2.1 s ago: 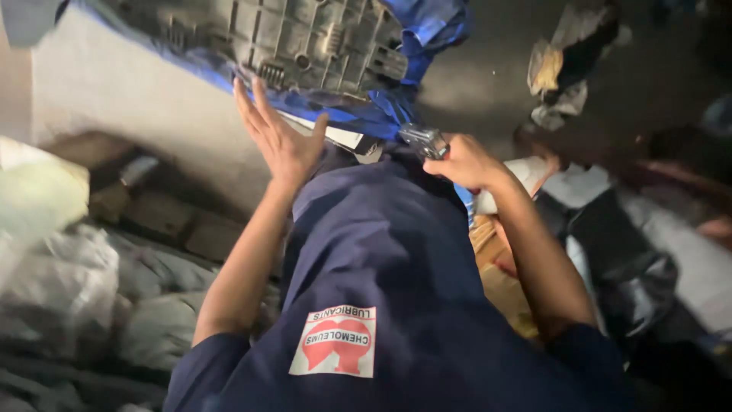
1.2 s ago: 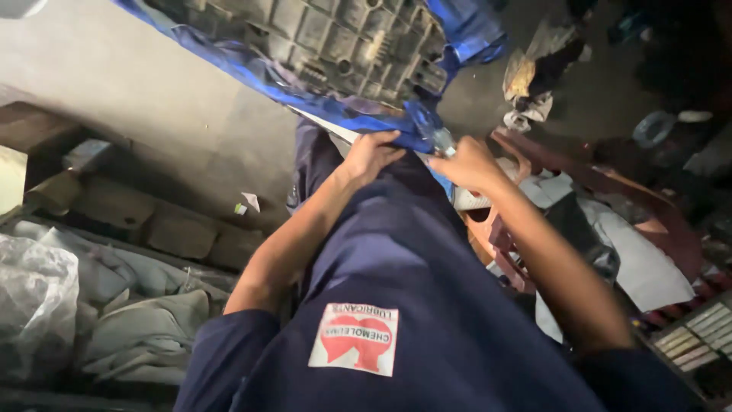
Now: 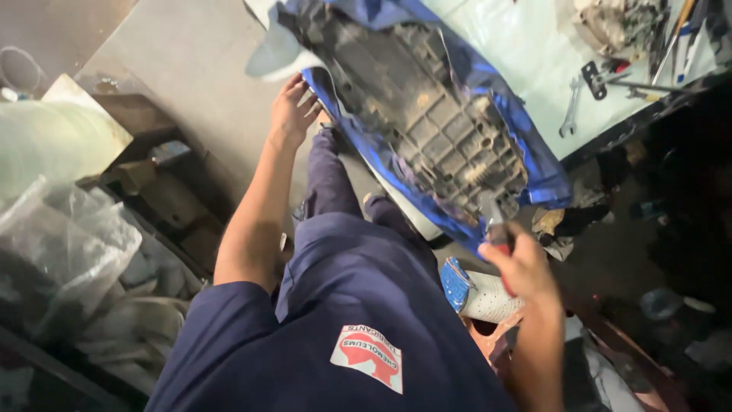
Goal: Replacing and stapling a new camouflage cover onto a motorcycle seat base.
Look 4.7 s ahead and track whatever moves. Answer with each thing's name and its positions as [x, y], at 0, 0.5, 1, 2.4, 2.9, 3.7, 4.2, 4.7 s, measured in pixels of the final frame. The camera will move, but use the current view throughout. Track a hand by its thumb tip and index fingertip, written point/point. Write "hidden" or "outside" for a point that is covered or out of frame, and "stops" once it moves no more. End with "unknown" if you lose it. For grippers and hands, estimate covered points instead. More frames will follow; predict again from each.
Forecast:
motorcycle seat with blue camouflage cover: [417, 112] [406, 88] [413, 102] [352, 117] [348, 113] [341, 98] [329, 84] [324, 88]
metal staple gun with red handle: [496, 229] outside outside hidden hidden hidden hidden hidden
left hand: [300, 87]/[302, 74] [281, 13]/[297, 18] [301, 2]/[308, 15] [374, 218]/[381, 228] [389, 224]/[388, 185] [386, 222]/[390, 201] [383, 226]/[393, 209] [381, 207]/[379, 203]
right hand: [483, 244]/[489, 228] [455, 18]/outside [496, 246]/[480, 230] [391, 146]/[428, 95] [401, 197]/[404, 202] [398, 211]/[399, 204] [392, 206]/[394, 202] [386, 212]/[390, 200]

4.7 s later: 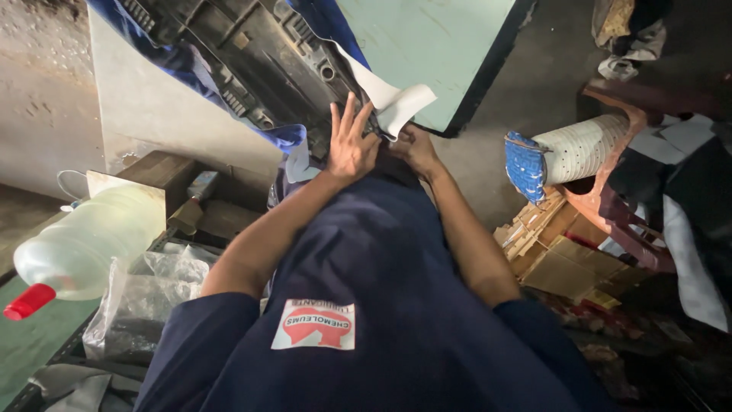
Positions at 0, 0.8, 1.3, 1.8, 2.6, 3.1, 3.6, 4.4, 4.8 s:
motorcycle seat with blue camouflage cover: [246, 59] [230, 15] [238, 28] [242, 58] [226, 25] [225, 36] [225, 34] [237, 48] [224, 49]
metal staple gun with red handle: hidden hidden hidden hidden [399, 151] [403, 156] [380, 162] [409, 164] [419, 121]
left hand: [376, 145]/[372, 142] [378, 139]/[391, 133] [376, 147]/[380, 145] [370, 157]/[377, 148] [367, 140]/[362, 92] [369, 140]/[357, 59] [368, 141]/[354, 61] [343, 142]/[340, 123] [373, 160]/[382, 130]
right hand: [391, 143]/[389, 128] [397, 110]/[383, 101] outside [433, 4]/outside [392, 167]/[400, 156] [410, 174]/[408, 151] [379, 173]/[389, 166] [409, 185]/[414, 172] [414, 144]/[425, 126]

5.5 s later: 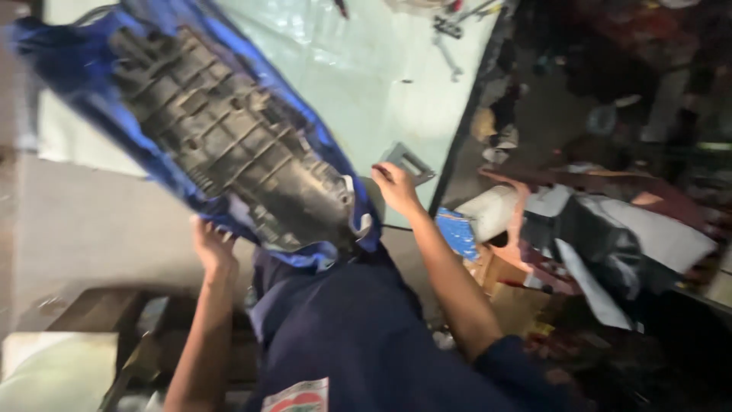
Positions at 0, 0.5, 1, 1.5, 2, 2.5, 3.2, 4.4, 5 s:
motorcycle seat with blue camouflage cover: [212, 132] [202, 143] [195, 161] [209, 139] [240, 150] [254, 155] [253, 164] [253, 163] [280, 173]
white and blue pen-shaped cutter: hidden outside outside [463, 57] [439, 141] [359, 148] [323, 143] [329, 149] [354, 174]
left hand: [190, 220]/[206, 216] [219, 223]/[208, 223] [238, 230]/[201, 242] [255, 217]/[220, 217] [271, 220]/[253, 216] [316, 171]/[269, 169] [311, 154]/[304, 154] [312, 156]/[306, 154] [350, 150]/[346, 146]
right hand: [373, 172]/[375, 166] [473, 25]/[469, 22] outside [472, 57]/[451, 48] [446, 156]/[426, 139] [360, 152]/[364, 152] [332, 147]/[319, 139] [339, 154]/[325, 144] [355, 178]/[344, 166]

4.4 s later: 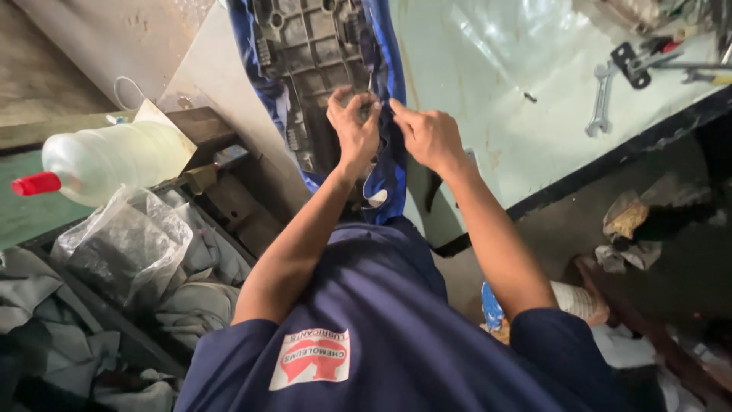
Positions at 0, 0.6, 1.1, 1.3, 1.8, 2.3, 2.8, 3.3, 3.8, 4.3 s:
motorcycle seat with blue camouflage cover: [320, 74] [326, 96] [337, 110] [340, 120] [317, 154] [297, 178] [308, 82] [315, 67] [317, 95] [318, 86]
white and blue pen-shaped cutter: [389, 106] [401, 149] hidden hidden hidden hidden [396, 232] [401, 219] [394, 207] [389, 216]
left hand: [377, 106]/[374, 100] [407, 122]/[406, 116] [447, 159]/[447, 155] [461, 189]/[463, 184] [456, 250]/[462, 246] [446, 269]/[446, 266] [371, 207]/[370, 161] [364, 211]/[379, 200] [369, 212]/[368, 210] [370, 219]/[373, 215]
right hand: [397, 119]/[391, 101] [400, 155]/[400, 136] [400, 191]/[401, 181] [399, 204]/[400, 206] [395, 222]/[395, 225] [383, 231]/[393, 216] [390, 240]/[394, 234] [398, 224]/[405, 219] [400, 228]/[394, 209] [389, 238]/[392, 215]

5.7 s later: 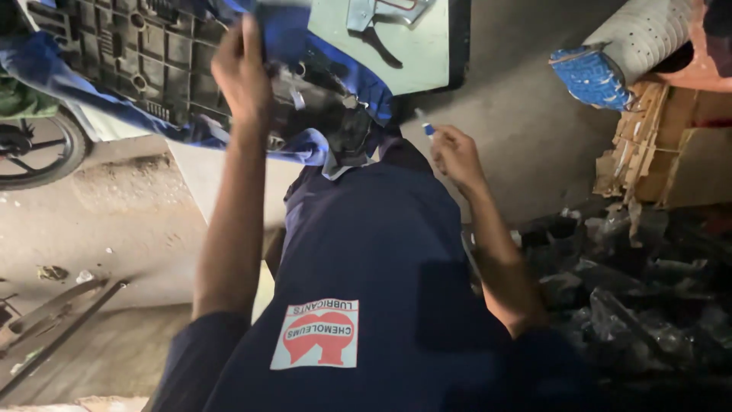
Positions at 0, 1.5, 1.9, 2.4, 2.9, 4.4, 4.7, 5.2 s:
motorcycle seat with blue camouflage cover: [189, 69] [277, 113] [289, 113] [281, 110] [285, 104] [274, 99] [279, 106] [274, 107]
metal staple gun with red handle: [383, 14] [383, 14] [383, 14] [386, 10] [409, 35] [391, 81] [388, 59] [366, 65]
white and blue pen-shaped cutter: [429, 130] outside stops
left hand: [254, 22]/[266, 37] [359, 86]/[286, 85] [353, 83]/[297, 89] [362, 85]/[294, 86] [363, 88]/[300, 85] [364, 121]/[310, 82] [369, 100]/[305, 83] [373, 101]/[309, 91]
right hand: [435, 133]/[431, 138] [355, 73]/[373, 68] [353, 85]/[364, 85] [370, 65]/[370, 3] [406, 36]/[390, 19] [390, 80]/[376, 72] [389, 71]/[370, 50] [369, 55]/[361, 53]

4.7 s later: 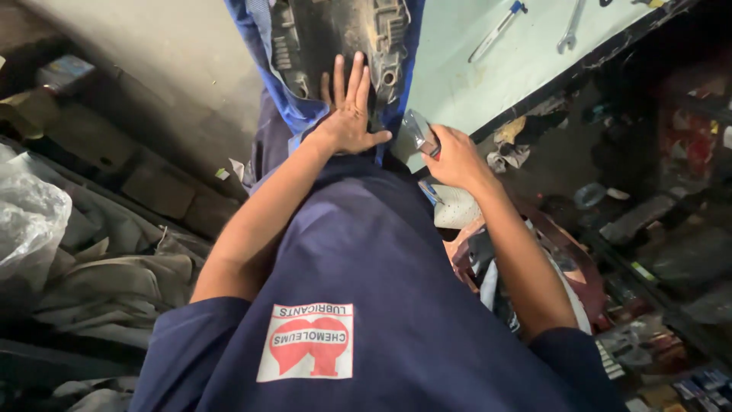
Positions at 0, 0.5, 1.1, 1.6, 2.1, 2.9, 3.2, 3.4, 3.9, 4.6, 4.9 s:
motorcycle seat with blue camouflage cover: [329, 55] [319, 48] [315, 42] [314, 60] [321, 65] [322, 65] [319, 60] [321, 55] [281, 41] [313, 48] [317, 62]
metal staple gun with red handle: [421, 133] [421, 115] [443, 126] [425, 138] [407, 126] [413, 149] [413, 143] [412, 141] [408, 132] [415, 173] [397, 168]
left hand: [386, 140]/[363, 67] [384, 141]/[354, 71] [376, 146]/[346, 70] [363, 149]/[346, 70] [363, 146]/[354, 76] [360, 145]/[353, 67] [361, 141]/[354, 74] [359, 141]/[355, 79] [355, 152]/[342, 102] [365, 147]/[352, 67] [359, 142]/[354, 63]
right hand: [426, 154]/[431, 127] [428, 130]/[427, 123] [439, 140]/[443, 129] [427, 156]/[422, 141] [408, 136]/[413, 129] [418, 167]/[417, 155] [420, 156]/[420, 148] [421, 160]/[419, 152] [405, 148]/[409, 146] [420, 197]/[417, 184] [403, 191]/[403, 170]

